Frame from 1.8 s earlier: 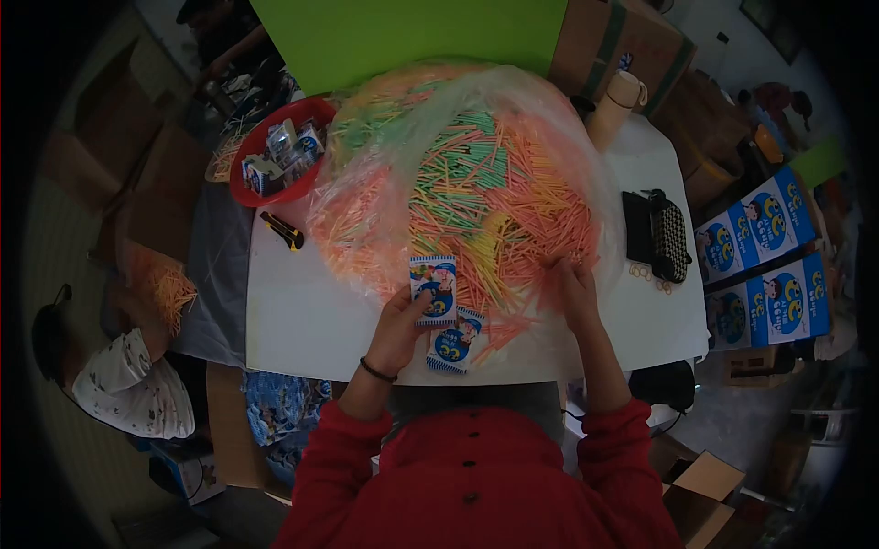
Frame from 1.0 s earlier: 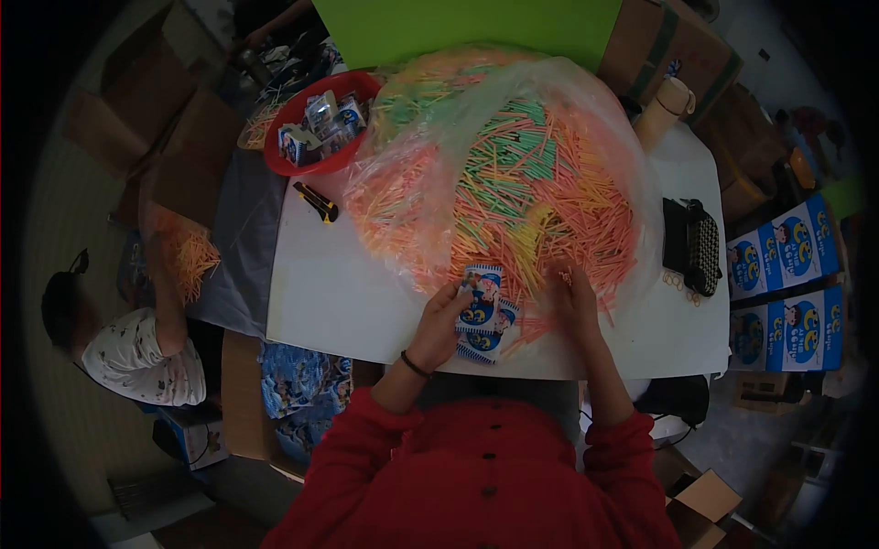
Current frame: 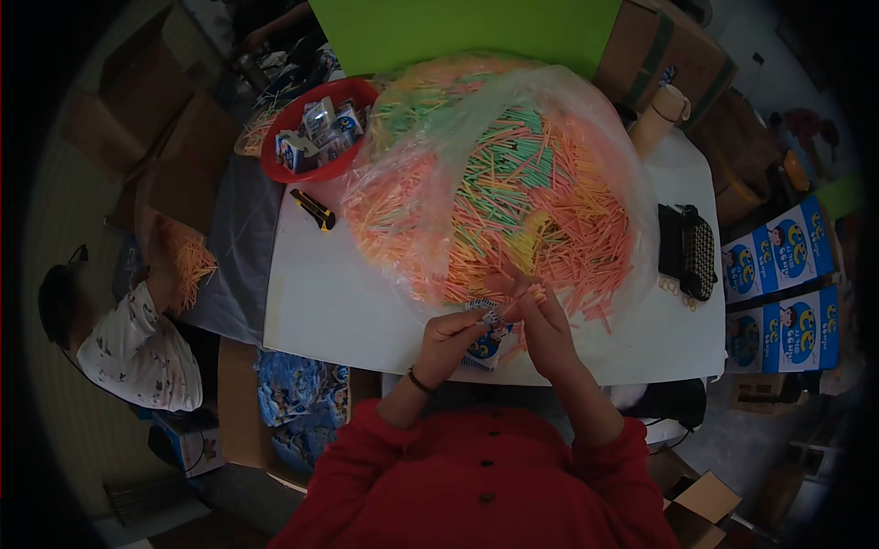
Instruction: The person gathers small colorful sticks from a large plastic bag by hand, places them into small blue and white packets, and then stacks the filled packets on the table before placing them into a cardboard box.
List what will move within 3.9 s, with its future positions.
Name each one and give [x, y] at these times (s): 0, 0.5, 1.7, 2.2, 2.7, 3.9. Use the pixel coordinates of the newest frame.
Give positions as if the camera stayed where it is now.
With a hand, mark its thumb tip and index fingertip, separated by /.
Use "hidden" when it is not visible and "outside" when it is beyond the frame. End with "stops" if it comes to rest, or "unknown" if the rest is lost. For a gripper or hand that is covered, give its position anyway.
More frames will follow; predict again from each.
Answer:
blue and white packet: [488, 324] [493, 318] [331, 321] stops
blue and white packet: [482, 351] [482, 351] [489, 326] [483, 326] [484, 325] [475, 313]
bunch of pink and yellow sticks: hidden hidden hidden [534, 336] hidden [548, 283]
left hand: [484, 329]/[491, 313] [484, 318]/[493, 292] [498, 350]/[479, 325] [485, 334]/[481, 307] [475, 334]/[484, 307] [478, 316]/[473, 303]
right hand: [525, 293]/[513, 294] [527, 319]/[528, 270] [531, 336]/[530, 327] [548, 355]/[554, 346] [537, 383]/[541, 377] [543, 289]/[544, 271]

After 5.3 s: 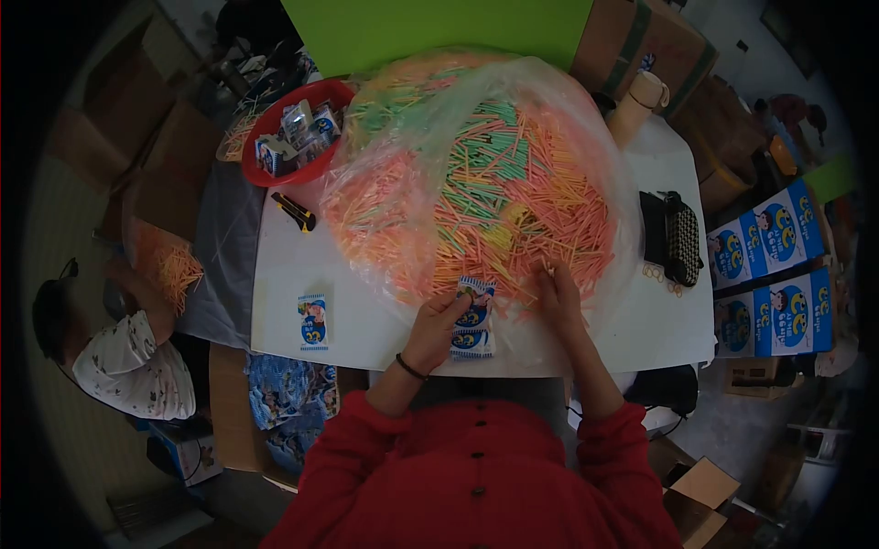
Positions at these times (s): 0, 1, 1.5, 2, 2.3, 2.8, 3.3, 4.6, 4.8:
blue and white packet: [472, 303] [489, 305] [500, 272] [469, 269] [470, 285] [485, 284] [490, 292] [312, 323] [312, 323]
blue and white packet: [472, 340] [472, 340] [472, 340] [472, 340] [472, 340] [472, 340] [472, 340] [472, 340] [444, 326]
bunch of pink and yellow sticks: [547, 269] [523, 284] [509, 252] hidden hidden hidden hidden hidden hidden
left hand: [466, 296]/[479, 296] [492, 305]/[503, 294] [502, 276]/[515, 257] [484, 275]/[481, 260] [481, 294]/[479, 280] [489, 291]/[489, 272] [500, 305]/[498, 282] [464, 325]/[442, 317] [455, 322]/[437, 316]
right hand: [545, 272]/[539, 268] [511, 294]/[505, 295] [516, 267]/[509, 242] [524, 291]/[525, 278] [539, 279]/[543, 272] [546, 282]/[549, 277] [537, 267]/[540, 266] [478, 282]/[472, 270] [487, 286]/[479, 275]

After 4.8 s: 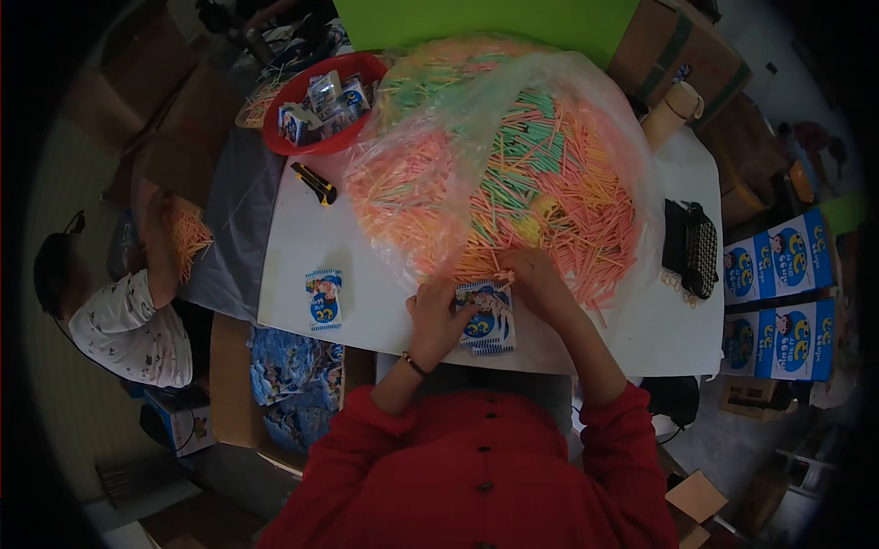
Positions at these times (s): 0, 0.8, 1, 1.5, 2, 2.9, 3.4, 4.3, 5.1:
blue and white packet: [478, 313] [502, 278] [507, 293] [513, 290] [518, 277] [332, 294] [315, 296] stops
blue and white packet: hidden [521, 319] [521, 319] [521, 319] [521, 319] [521, 319] [521, 319] [501, 297] [514, 294]
bunch of orange and pink sticks: [505, 272] [590, 262] [584, 268] [559, 272] [524, 265] hidden hidden hidden hidden
left hand: [476, 310]/[458, 302] [476, 268]/[487, 258] [487, 279]/[500, 279] [503, 303]/[512, 294] [506, 287]/[517, 267] [326, 281]/[311, 263] [484, 310]/[468, 308] [473, 290]/[474, 280] [504, 299]/[513, 294]
right hand: [511, 277]/[505, 265] [600, 248]/[590, 236] [597, 253]/[587, 243] [561, 264]/[546, 263] [519, 284]/[517, 251] [558, 253]/[559, 247] [637, 216]/[636, 208] [606, 158]/[610, 150] [580, 264]/[566, 257]

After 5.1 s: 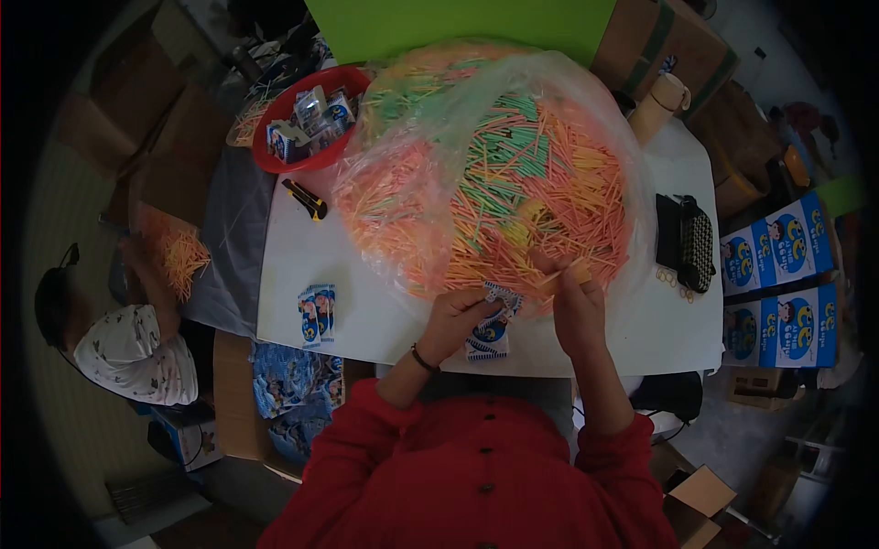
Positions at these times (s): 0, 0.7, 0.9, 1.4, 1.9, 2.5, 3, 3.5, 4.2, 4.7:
blue and white packet: [497, 305] [516, 283] [522, 274] [406, 312] [314, 311] [345, 315] stops
blue and white packet: hidden hidden hidden hidden hidden hidden [475, 292] [475, 293] [490, 328] [490, 326]
blue and white packet: hidden hidden hidden [493, 313] [493, 313] [493, 306] [494, 292] [486, 287] stops
bunch of orange sticks: [567, 274] [530, 279] hidden hidden hidden hidden hidden hidden hidden hidden
bunch of yellow-orange sticks: hidden hidden hidden hidden [614, 151] [578, 282] [587, 277] [554, 288] [541, 314] [532, 304]
left hand: [494, 307]/[504, 301] [511, 290]/[521, 264] [519, 288]/[525, 257] [407, 300]/[410, 289] [329, 306]/[323, 297] [488, 312]/[472, 300] [465, 294]/[470, 275] [486, 307]/[477, 282] [495, 335]/[503, 316] [495, 336]/[503, 322]
right hand: [567, 268]/[553, 262] [519, 294]/[515, 254] [566, 254]/[571, 220] [587, 165]/[587, 147] [604, 153]/[605, 145] [572, 277]/[567, 270] [584, 272]/[574, 265] [565, 279]/[549, 278] [553, 302]/[539, 300] [542, 293]/[528, 290]

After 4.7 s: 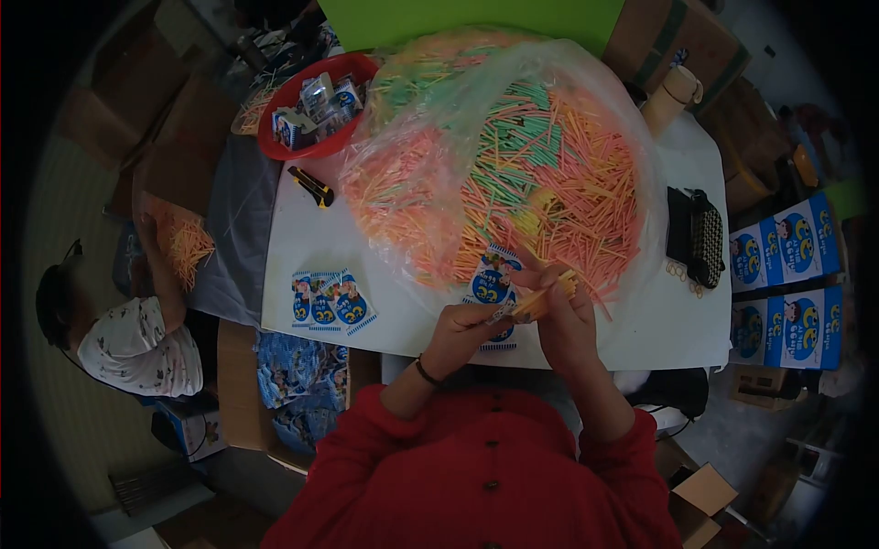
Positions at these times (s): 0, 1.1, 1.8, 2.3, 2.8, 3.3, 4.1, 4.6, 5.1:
blue and white packet: [500, 317] [465, 287] [348, 302] stops
blue and white packet: [493, 276] [493, 276] [493, 276] [499, 277] [490, 271] [497, 271] [498, 274] [508, 283] [521, 280]
bunch of orange sticks: hidden hidden hidden hidden [609, 235] [584, 262] [601, 254] [592, 263] [560, 267]
left hand: [505, 327]/[514, 313] [473, 293]/[471, 273] [426, 293]/[417, 283] [495, 286]/[472, 276] [481, 277]/[478, 263] [486, 274]/[488, 259] [496, 274]/[506, 268] [505, 282]/[515, 281] [522, 290]/[530, 284]
right hand: [555, 284]/[540, 280] [601, 177]/[604, 166] [605, 197]/[605, 172] [594, 181]/[595, 166] [589, 234]/[592, 217] [576, 248]/[582, 229] [589, 249]/[586, 237] [605, 248]/[586, 241] [557, 264]/[547, 261]

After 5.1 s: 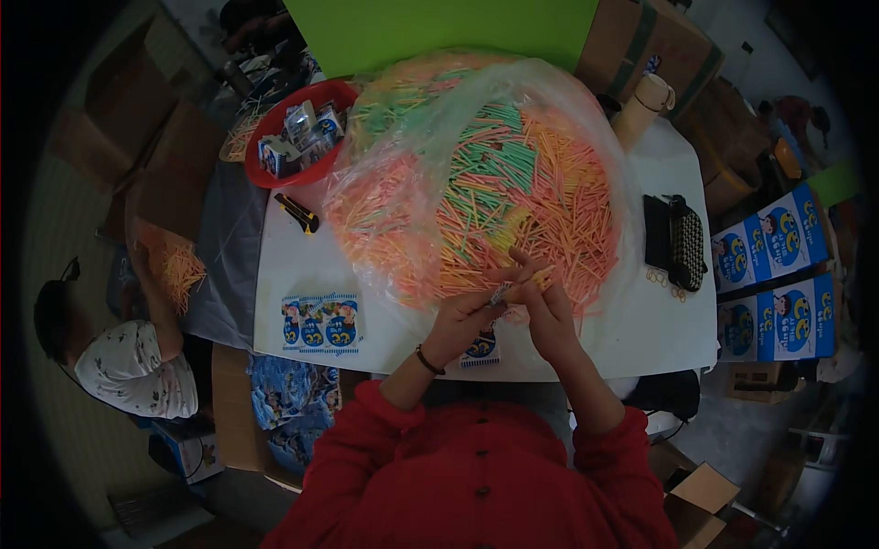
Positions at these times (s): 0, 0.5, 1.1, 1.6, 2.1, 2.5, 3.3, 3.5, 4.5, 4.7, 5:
blue and white packet: [497, 298] [510, 275] [373, 316] [351, 323] stops
blue and white packet: [481, 347] [481, 347] [481, 347] [481, 347] [481, 347] [465, 323] [478, 300] stops
blue and white packet: hidden hidden hidden hidden hidden hidden [464, 294] [461, 296] [499, 327] [495, 327] [490, 329]
bunch of green sticks: hidden hidden hidden hidden [560, 275] [579, 273] [564, 283] [552, 285] [529, 295] [539, 296] [526, 310]
left hand: [500, 306]/[508, 300] [511, 290]/[520, 271] [377, 313]/[371, 294] [417, 325]/[397, 315] [470, 325]/[448, 321] [455, 317]/[444, 305] [453, 288]/[456, 260] [464, 304]/[466, 289] [492, 324]/[506, 313] [488, 332]/[498, 323] [488, 334]/[498, 316]
right hand: [530, 280]/[520, 278] [584, 244]/[565, 238] [508, 168]/[519, 154] [522, 156]/[524, 151] [554, 270]/[550, 266] [568, 268]/[564, 263] [570, 271]/[560, 266] [566, 272]/[554, 270] [526, 295]/[518, 292] [546, 279]/[535, 280] [544, 295]/[531, 296]

